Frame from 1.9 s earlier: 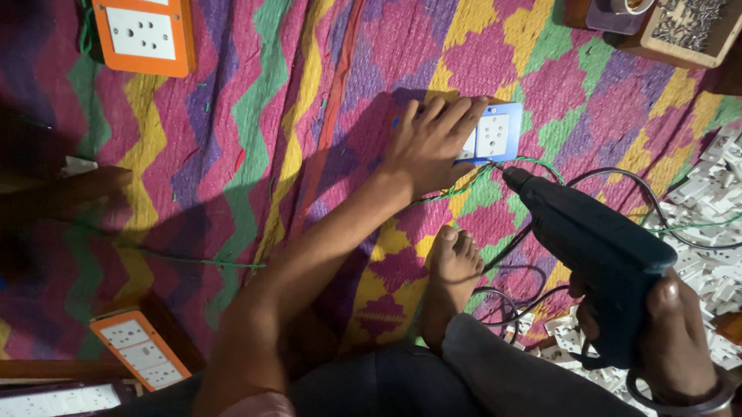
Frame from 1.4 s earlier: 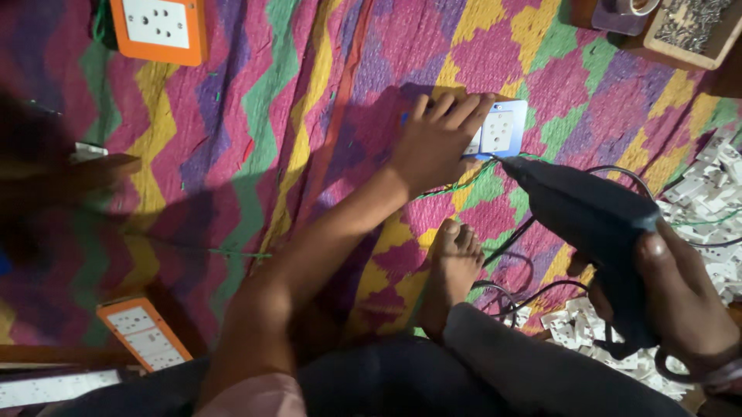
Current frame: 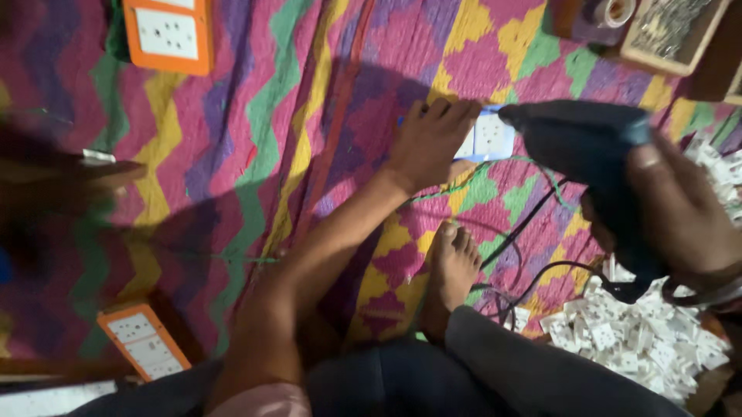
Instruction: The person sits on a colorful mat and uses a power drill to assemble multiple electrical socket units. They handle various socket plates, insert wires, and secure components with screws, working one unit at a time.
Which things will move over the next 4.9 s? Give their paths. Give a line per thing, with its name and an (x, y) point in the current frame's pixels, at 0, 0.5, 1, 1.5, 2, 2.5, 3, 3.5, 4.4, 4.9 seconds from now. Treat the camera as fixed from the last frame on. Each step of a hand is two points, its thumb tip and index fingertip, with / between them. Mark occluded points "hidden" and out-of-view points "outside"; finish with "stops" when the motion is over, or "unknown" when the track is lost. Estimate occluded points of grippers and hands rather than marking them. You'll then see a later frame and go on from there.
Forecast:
dark teal power drill: (586, 148) (607, 165) (595, 134) (607, 121) (588, 229) (587, 220) (571, 180) (543, 232) stops
blue three-module socket box: (473, 133) (506, 119) (503, 116) (503, 113) (509, 127) (510, 116) (501, 102) (582, 157) hidden hidden
left hand: (472, 166)/(478, 106) (474, 157)/(469, 94) (475, 157)/(472, 95) (477, 156)/(473, 92) (474, 157)/(475, 94) (471, 155)/(474, 91) (451, 127)/(469, 66) (512, 180)/(561, 104) (370, 56)/outside outside
right hand: (637, 148)/(595, 139) (696, 175)/(600, 160) (674, 125)/(585, 130) (671, 96)/(587, 128) (668, 226)/(581, 213) (659, 223)/(578, 206) (617, 191)/(589, 161) (629, 231)/(657, 195) outside (537, 196)/(557, 170)

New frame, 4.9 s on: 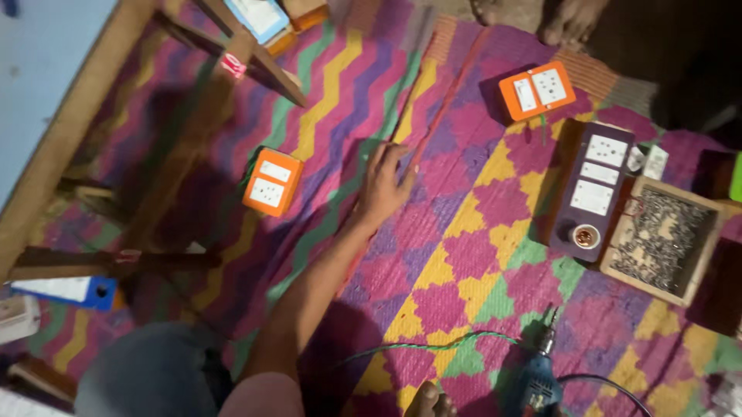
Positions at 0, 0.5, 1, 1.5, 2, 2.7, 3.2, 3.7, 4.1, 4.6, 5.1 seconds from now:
dark teal power drill: (539, 385) (539, 385) (539, 385) (539, 385) (539, 385) (539, 385) (539, 385) (539, 385) (529, 375) (509, 358) (511, 348)
small orange socket box: (537, 91) (499, 92) (449, 259) (454, 260) (445, 265) (453, 268) (450, 268) (449, 273) (453, 273) stops
left hand: (416, 169)/(409, 150) (496, 126)/(479, 77) (433, 289)/(437, 227) (433, 286)/(434, 228) (427, 291)/(424, 241) (439, 292)/(435, 241) (436, 295)/(436, 249) (436, 300)/(445, 252) (443, 297)/(447, 251) (450, 296)/(450, 250) (453, 296)/(448, 250)
right hand: (539, 364)/(551, 341) (551, 411)/(558, 377) outside/(558, 375) (504, 310)/(509, 290) (472, 276)/(474, 260) (483, 276)/(487, 259) outside/(542, 362) outside/(551, 390) (571, 416)/(547, 375) (544, 388)/(524, 366) (540, 368)/(527, 347)

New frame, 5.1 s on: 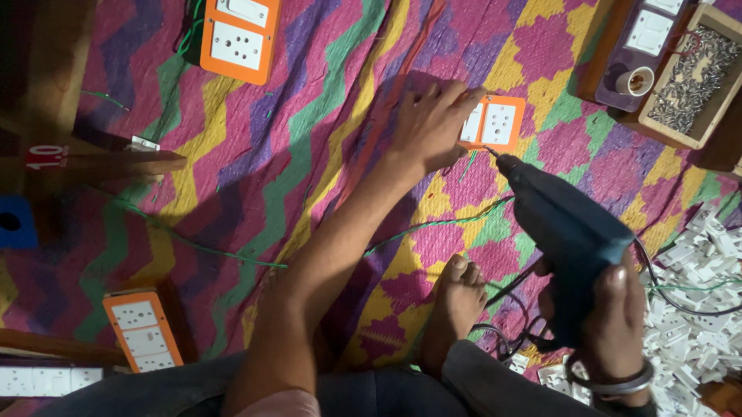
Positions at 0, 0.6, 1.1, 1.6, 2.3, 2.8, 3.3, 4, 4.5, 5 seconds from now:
dark teal power drill: (574, 229) (604, 200) (513, 140) (530, 197) (575, 174) (622, 129) (628, 129) (636, 139) (562, 86) (475, 51)
small orange socket box: (489, 123) (493, 131) (455, 112) (500, 128) (490, 115) (487, 117) (493, 117) (488, 124) (474, 135) (466, 127)
left hand: (471, 149)/(478, 89) (464, 157)/(486, 98) (388, 131)/(398, 94) (454, 143)/(468, 96) (470, 143)/(490, 87) (466, 143)/(489, 88) (466, 144)/(492, 86) (462, 149)/(491, 96) (467, 150)/(494, 99) (486, 179)/(504, 127)
right hand: (622, 261)/(582, 224) (673, 203)/(600, 204) (522, 124)/(483, 146) (531, 189)/(496, 185) (625, 179)/(597, 153) (685, 126)/(605, 137) (692, 126)/(607, 138) (674, 125)/(619, 108) (527, 108)/(521, 69) (450, 75)/(473, 28)

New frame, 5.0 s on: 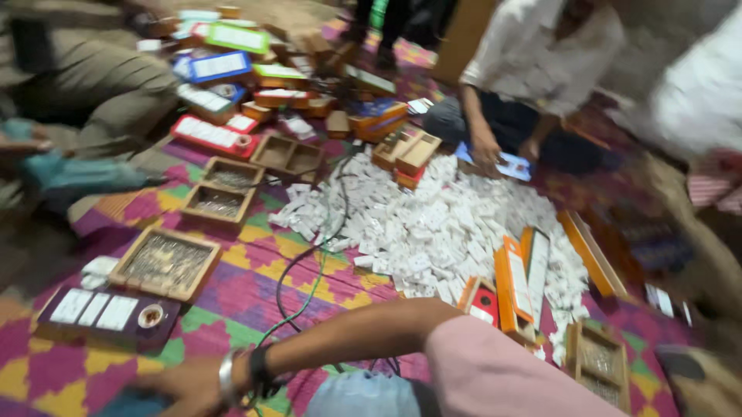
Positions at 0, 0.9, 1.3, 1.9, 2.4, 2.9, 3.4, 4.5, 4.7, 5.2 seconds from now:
dark teal power drill: (130, 405) (265, 378) (265, 378) (265, 378) (265, 378) (265, 378) (265, 378) hidden hidden hidden
small orange socket box: (199, 392) (179, 413) (263, 365) (289, 82) hidden hidden hidden hidden hidden hidden
left hand: (235, 377)/(193, 370) outside (261, 408)/(206, 379) outside outside outside outside outside outside outside
right hand: outside/(129, 391) (292, 381)/(273, 347) (269, 333)/(260, 326) (294, 69)/(293, 52) (300, 312)/(287, 294) (314, 370)/(279, 334) (303, 383)/(292, 366) outside outside outside

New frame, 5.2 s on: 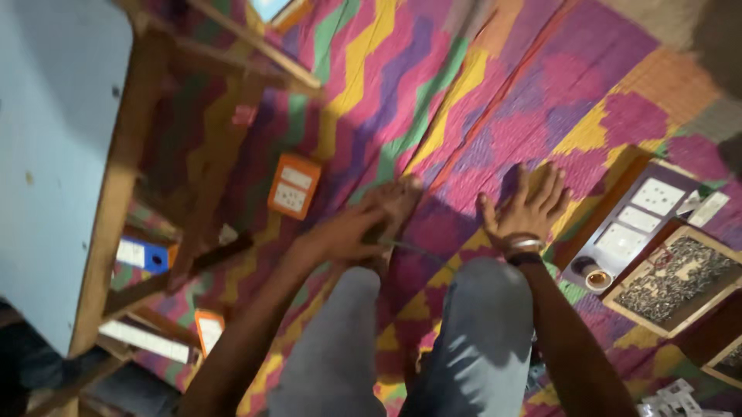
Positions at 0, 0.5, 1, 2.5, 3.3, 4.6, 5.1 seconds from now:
small yellow socket box: hidden hidden hidden (460, 143) (488, 149) (531, 162) (543, 185)
left hand: (387, 244)/(392, 211) (361, 256)/(354, 243) (376, 143)/(370, 139) (438, 192)/(452, 136) (438, 199)/(452, 148) (463, 211)/(486, 160) (464, 211)/(489, 162)
right hand: (484, 197)/(527, 166) (492, 202)/(534, 164) (471, 190)/(510, 155) (459, 204)/(498, 162) (464, 213)/(495, 163) (492, 227)/(527, 180) (577, 253)/(609, 234)

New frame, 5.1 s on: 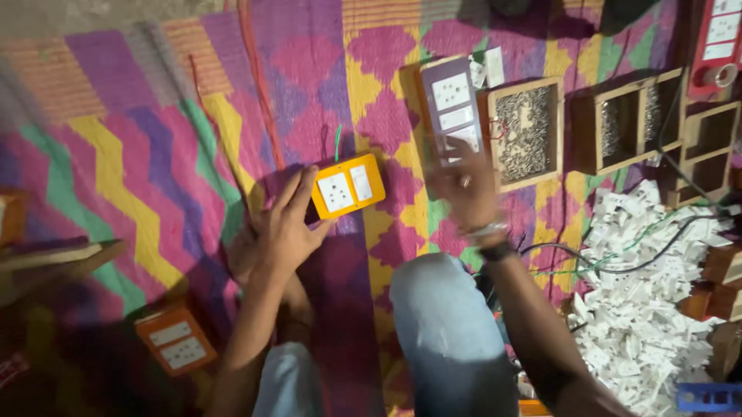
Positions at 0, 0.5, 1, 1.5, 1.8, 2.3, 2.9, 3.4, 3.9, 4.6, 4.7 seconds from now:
small yellow socket box: (347, 186) (344, 178) (345, 170) (345, 176) (348, 175) (347, 174) (348, 176) (345, 173) (338, 176) (348, 173) (348, 174)
small metal screw: hidden hidden hidden hidden hidden hidden (395, 188) (345, 159) (346, 156) stops
right hand: (444, 166)/(453, 133) (540, 142)/(536, 139) (361, 195)/(363, 190) (360, 193)/(368, 193) (380, 198)/(388, 197) (516, 131)/(515, 131) (423, 161)/(416, 169) (356, 161)/(349, 155) (352, 160)/(354, 149) (355, 154)/(354, 139) (352, 151)/(353, 140)

